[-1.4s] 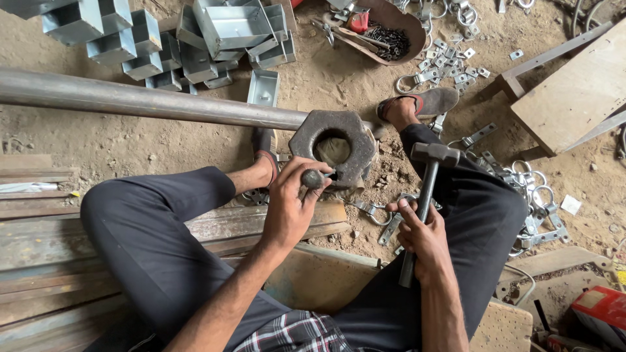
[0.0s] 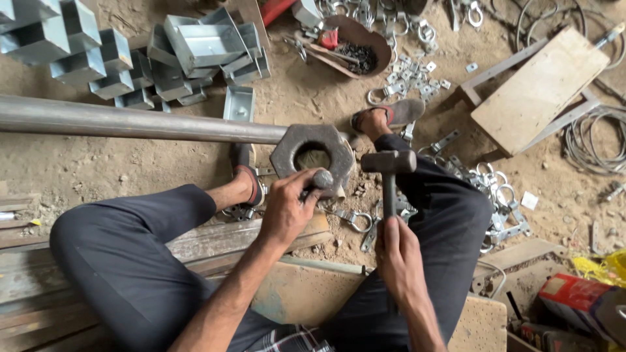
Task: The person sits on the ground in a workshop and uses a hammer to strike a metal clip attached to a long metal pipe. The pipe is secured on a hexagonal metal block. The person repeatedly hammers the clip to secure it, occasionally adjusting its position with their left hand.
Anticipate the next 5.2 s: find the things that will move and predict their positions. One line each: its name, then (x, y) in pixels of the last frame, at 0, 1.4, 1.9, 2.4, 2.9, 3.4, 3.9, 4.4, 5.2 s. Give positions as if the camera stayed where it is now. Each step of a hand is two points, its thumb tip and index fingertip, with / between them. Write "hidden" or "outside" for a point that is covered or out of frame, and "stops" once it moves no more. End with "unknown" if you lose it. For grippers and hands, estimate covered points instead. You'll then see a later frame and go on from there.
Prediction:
hammer: (389, 196) (341, 224) (372, 209) (350, 206) (361, 191) (440, 194) (429, 249) stops
steel punch: (322, 181) (297, 176) (311, 179) (312, 185) (325, 180) (324, 180) (297, 178) (299, 233) hidden
left hand: (326, 188)/(324, 171) (316, 180)/(313, 172) (323, 186)/(317, 174) (331, 195)/(323, 177) (336, 194)/(328, 175) (338, 193)/(327, 173) (319, 159)/(315, 186) (321, 236)/(325, 230) (341, 244)/(339, 213)
right hand: (390, 217)/(377, 235) (345, 234)/(330, 255) (377, 234)/(366, 256) (358, 242)/(361, 239) (379, 231)/(381, 244) (401, 221)/(380, 230) (435, 283)/(437, 273) (440, 275)/(422, 293) (436, 279)/(422, 279)

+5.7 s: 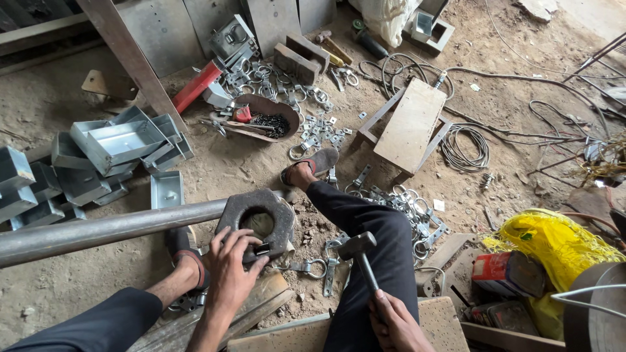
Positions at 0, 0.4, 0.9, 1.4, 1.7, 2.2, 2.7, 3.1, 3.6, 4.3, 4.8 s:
hammer: (367, 272) (367, 267) (370, 267) (339, 258) (285, 253) (283, 253) (293, 242) (279, 261) (289, 260) (325, 261) (334, 265)
small metal clip: (261, 250) (253, 240) (256, 237) (259, 242) (263, 244) (267, 240) (270, 236) hidden hidden (269, 233) (261, 237)
left hand: (266, 263)/(257, 245) (254, 242)/(253, 223) (254, 244)/(253, 229) (267, 259)/(220, 211) (273, 261)/(229, 216) (273, 259)/(247, 219) (273, 259)/(249, 223) (274, 258)/(238, 214) (275, 255)/(221, 212) (271, 246)/(260, 223) (257, 242)/(256, 235)
right hand: (381, 290)/(370, 307) (381, 285)/(374, 307) (382, 285)/(376, 306) (352, 285)/(352, 301) (295, 278)/(296, 280) (297, 274)/(301, 283) (305, 269)/(311, 282) (291, 283)/(298, 298) (300, 283)/(301, 293) (334, 286)/(329, 304) (343, 285)/(335, 303)

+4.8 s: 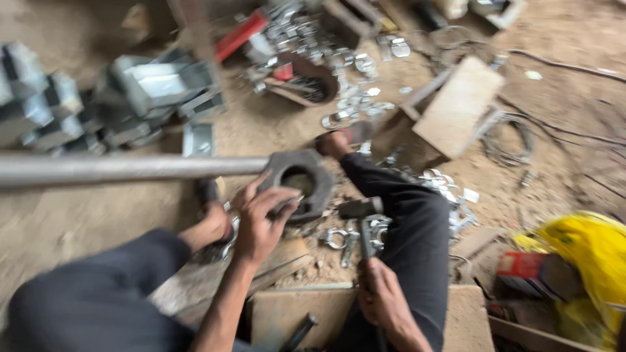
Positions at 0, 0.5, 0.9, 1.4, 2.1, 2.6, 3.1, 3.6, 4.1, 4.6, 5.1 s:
hammer: (366, 240) (367, 236) (360, 238) (341, 250) (330, 256) (328, 251) (342, 256) (370, 266) stops
small metal clip: (296, 200) (303, 207) (307, 211) (303, 212) (305, 213) (303, 208) (304, 210) (279, 205) (251, 197) (266, 200) (263, 196)
left hand: (296, 204)/(295, 196) (303, 222)/(308, 205) (307, 220)/(306, 201) (303, 219)/(307, 202) (306, 217)/(308, 201) (309, 216)/(308, 199) (307, 220)/(307, 199) (284, 203)/(283, 197) (261, 200)/(255, 200) (263, 198)/(258, 198) (273, 196)/(260, 194)
right hand: (373, 260)/(361, 276) (373, 256)/(361, 272) (360, 267)/(360, 273) (350, 281)/(354, 279) (337, 282)/(333, 298) (340, 275)/(332, 292) (353, 274)/(348, 295) (380, 285)/(370, 303) (386, 285)/(375, 300) (383, 282)/(374, 302) (381, 280)/(372, 300)

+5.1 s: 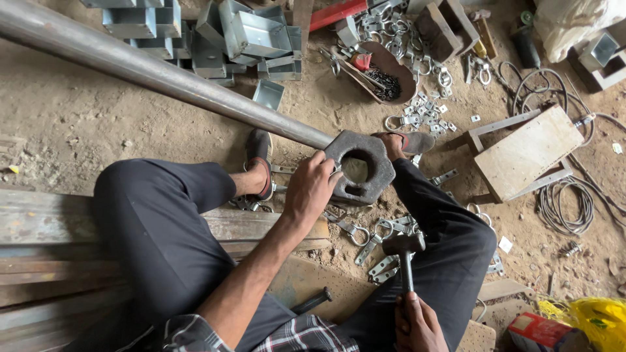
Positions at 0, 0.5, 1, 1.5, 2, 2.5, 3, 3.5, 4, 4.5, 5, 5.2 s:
hammer: (406, 272) (401, 243) (352, 193) (390, 237) (393, 246) (405, 179) (360, 163) (370, 144) (380, 174) (373, 210) (364, 210) (365, 214)
small metal clip: (336, 169) (332, 169) (332, 169) (332, 169) (332, 169) (328, 171) (324, 175) (326, 173) (321, 162) (353, 142) hidden hidden
small metal clip piece: hidden (304, 160) (296, 146) (329, 142) (346, 142) (342, 143) (342, 143) (342, 143) (342, 143) (345, 143) hidden hidden
left hand: (340, 173)/(329, 167) (309, 150)/(309, 160) (296, 147)/(298, 144) (329, 148)/(326, 140) (340, 145)/(336, 141) (326, 170)/(311, 159) (326, 170)/(315, 165) (328, 169)/(314, 161) (325, 158)/(320, 150) (351, 150)/(348, 126) (396, 134)/(393, 129) (448, 77)/(435, 78)
right hand: (412, 290)/(396, 305) (402, 269)/(387, 283) (350, 222)/(353, 227) (397, 260)/(385, 275) (397, 267)/(380, 279) (410, 212)/(398, 225) (366, 187)/(374, 193) (373, 176)/(374, 175) (387, 196)/(377, 216) (384, 232)/(371, 252) (374, 235)/(357, 241) (378, 236)/(359, 242)

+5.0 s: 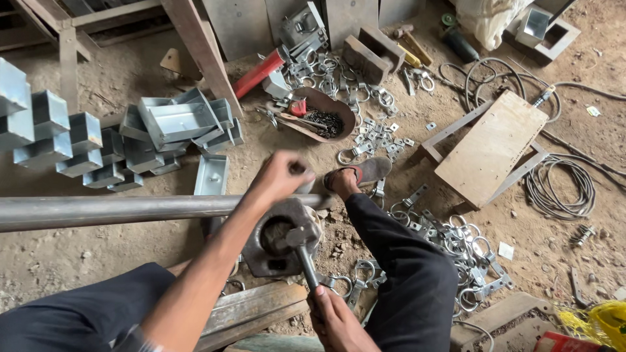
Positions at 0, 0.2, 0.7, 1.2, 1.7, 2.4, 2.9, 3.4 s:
hammer: (306, 264) (305, 270) (329, 270) outside outside outside outside outside
hexagonal metal block: (279, 238) (279, 238) (276, 235) (274, 246) (262, 253) (264, 254) (269, 252) (267, 247)
left hand: (312, 177)/(309, 173) (348, 104)/(340, 107) (294, 191)/(294, 188) (296, 217)/(289, 206) (285, 224)/(284, 209) (287, 222)/(281, 209) (289, 218)/(281, 206) (272, 219)/(262, 210)
right hand: (318, 291)/(307, 300) (318, 293)/(306, 302) (338, 302)/(323, 314) (317, 204)/(307, 198) (309, 218)/(293, 228) (323, 191)/(301, 199) outside/(400, 331) outside/(393, 333)

